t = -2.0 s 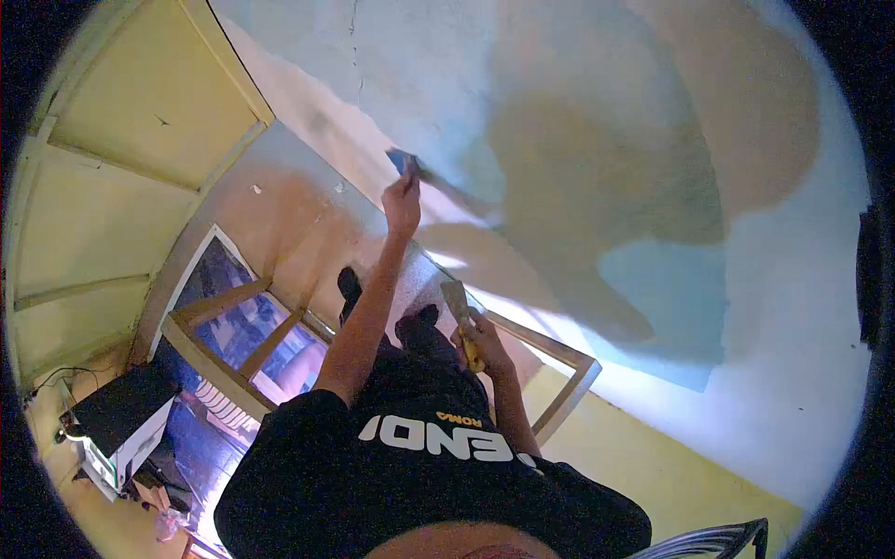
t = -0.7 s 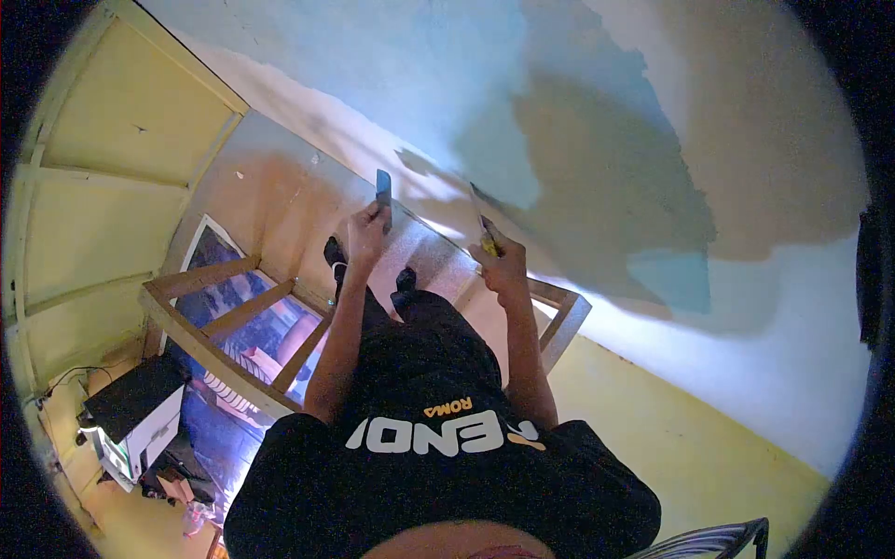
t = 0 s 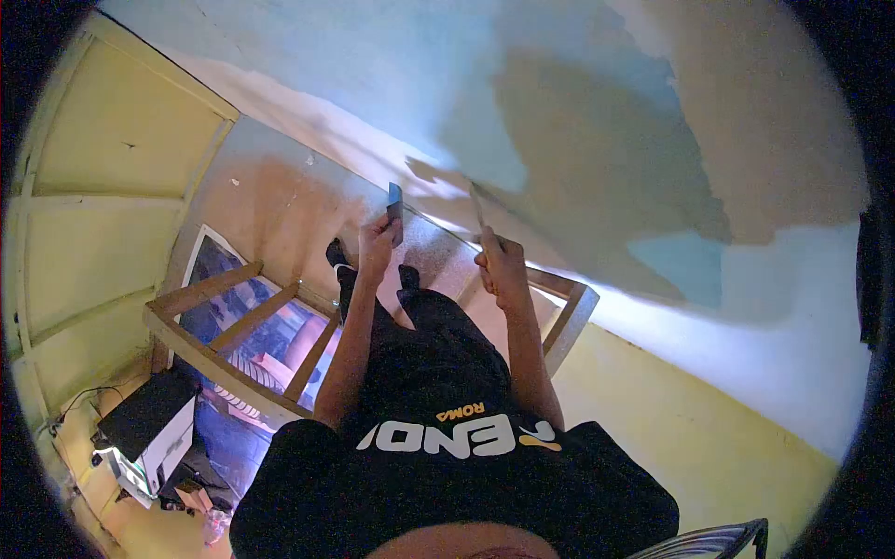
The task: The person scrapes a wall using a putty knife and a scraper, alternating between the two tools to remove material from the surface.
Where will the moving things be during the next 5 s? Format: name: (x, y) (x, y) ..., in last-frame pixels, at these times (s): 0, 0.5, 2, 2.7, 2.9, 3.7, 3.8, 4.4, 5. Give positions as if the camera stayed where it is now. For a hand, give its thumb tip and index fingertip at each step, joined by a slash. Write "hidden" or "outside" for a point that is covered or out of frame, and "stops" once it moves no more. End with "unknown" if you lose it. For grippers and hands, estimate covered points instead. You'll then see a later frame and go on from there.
blue and grey scraper: (396, 208) (392, 211) (412, 224) (414, 233) (416, 233) (413, 233) stops
yellow-handled putty knife: (484, 231) (486, 236) (497, 237) (502, 239) (500, 239) (490, 233) (500, 240) (495, 236) (493, 236)
left hand: (397, 221)/(403, 222) (393, 224)/(400, 215) (413, 233)/(420, 228) (414, 238)/(419, 232) (417, 242)/(421, 235) (414, 239)/(420, 235) (415, 236)/(420, 232) (416, 234)/(421, 228) (408, 234)/(413, 230)
right hand: (486, 228)/(481, 252) (490, 231)/(479, 249) (503, 238)/(488, 253) (507, 239)/(494, 258) (501, 240)/(490, 256) (492, 234)/(480, 248) (506, 239)/(489, 256) (499, 234)/(484, 252) (499, 235)/(483, 253)

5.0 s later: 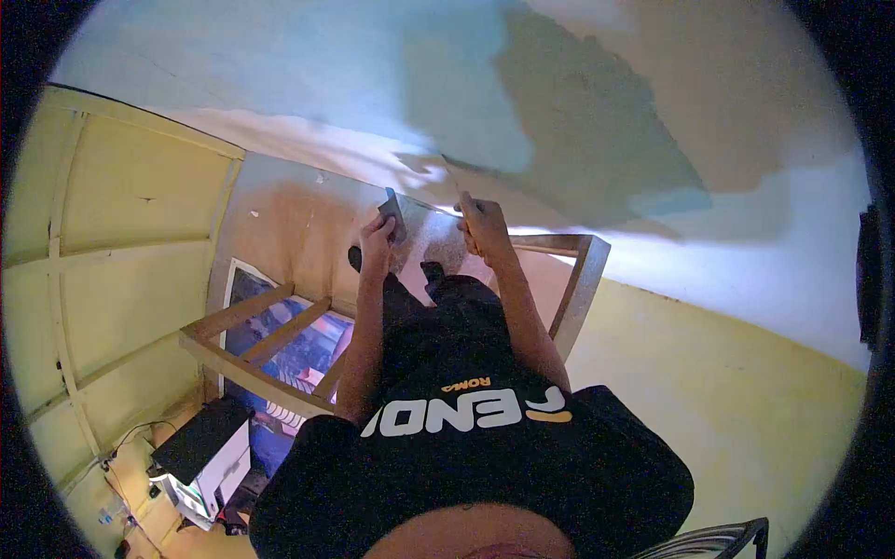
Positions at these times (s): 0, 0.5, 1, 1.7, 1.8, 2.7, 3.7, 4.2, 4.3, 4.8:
yellow-handled putty knife: (461, 196) (451, 192) (440, 190) (455, 194) (450, 190) (438, 187) (440, 186) (448, 189) (437, 185) (444, 188)
right hand: (465, 193)/(458, 215) (450, 195)/(446, 208) (444, 189)/(440, 208) (454, 194)/(448, 213) (449, 191)/(445, 210) (439, 188)/(435, 206) (442, 189)/(438, 208) stops

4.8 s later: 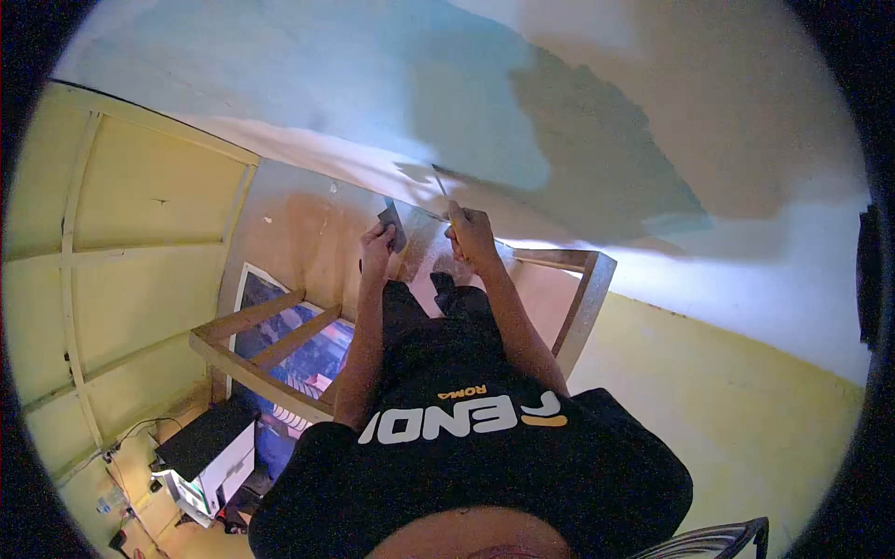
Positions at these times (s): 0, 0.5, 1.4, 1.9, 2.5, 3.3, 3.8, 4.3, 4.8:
blue and grey scraper: (392, 222) (390, 220) (416, 172) (394, 162) (399, 203) (418, 198) stops
yellow-handled putty knife: (450, 204) (444, 201) (514, 247) (548, 252) (499, 242) (477, 207) (472, 208) stops
left hand: (394, 224)/(398, 216) (392, 224)/(395, 215) (436, 174)/(442, 181) (412, 173)/(405, 162) (404, 210)/(410, 208) (420, 206)/(427, 201) stops
right hand: (453, 203)/(445, 223) (446, 200)/(441, 221) (515, 254)/(509, 267) (536, 267)/(534, 268) (491, 251)/(495, 222) (475, 217)/(480, 207) (475, 220)/(478, 211) (465, 214)/(466, 213) (466, 218)/(470, 212)

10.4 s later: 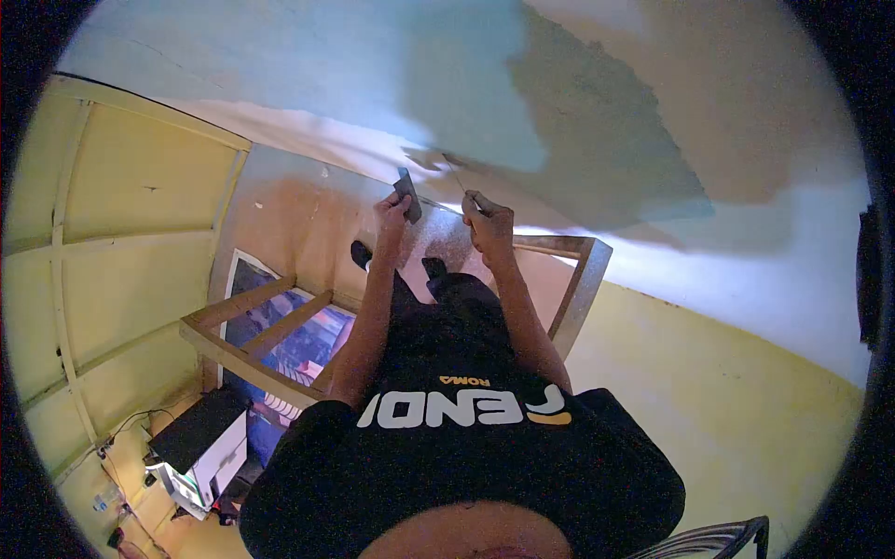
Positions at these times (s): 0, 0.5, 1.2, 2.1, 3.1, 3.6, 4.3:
blue and grey scraper: (407, 194) (420, 191) (432, 176) (398, 192) (397, 202) stops
yellow-handled putty knife: (464, 193) (461, 190) (522, 248) (470, 189) (447, 186) (449, 190) (439, 189)
left hand: (408, 196)/(412, 189) (420, 192)/(425, 186) (439, 181)/(442, 189) (402, 199)/(406, 194) stops
right hand: (465, 199)/(460, 199) (462, 200)/(459, 208) (521, 262)/(521, 268) (465, 199)/(463, 208) (449, 189)/(448, 200) (447, 190)/(446, 205) (439, 189)/(437, 203)

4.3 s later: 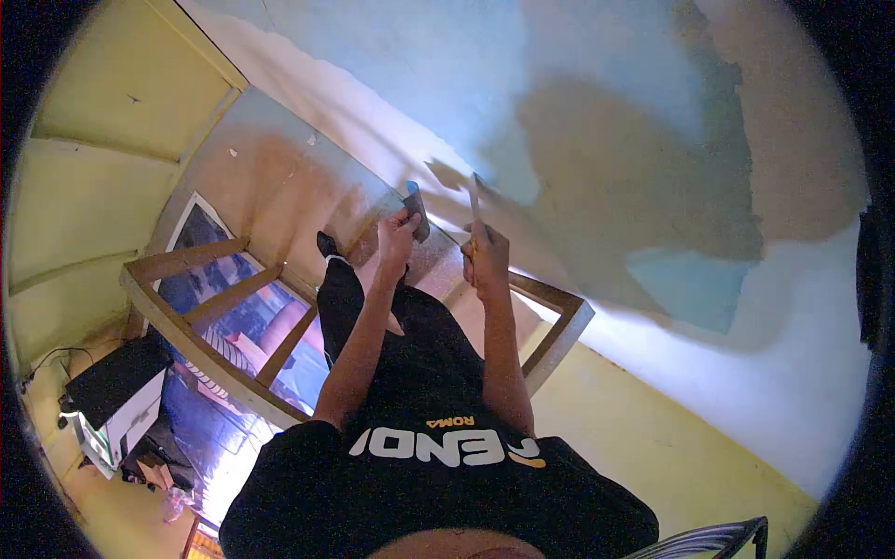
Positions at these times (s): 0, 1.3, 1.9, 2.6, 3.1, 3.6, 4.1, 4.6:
yellow-handled putty knife: (475, 218) (472, 211) (471, 213) (476, 216) (471, 208) (462, 201) stops
right hand: (477, 219)/(466, 231) (473, 214)/(462, 228) (475, 218)/(462, 230) (477, 217)/(466, 231) (457, 229)/(462, 234) (448, 218)/(456, 227) stops

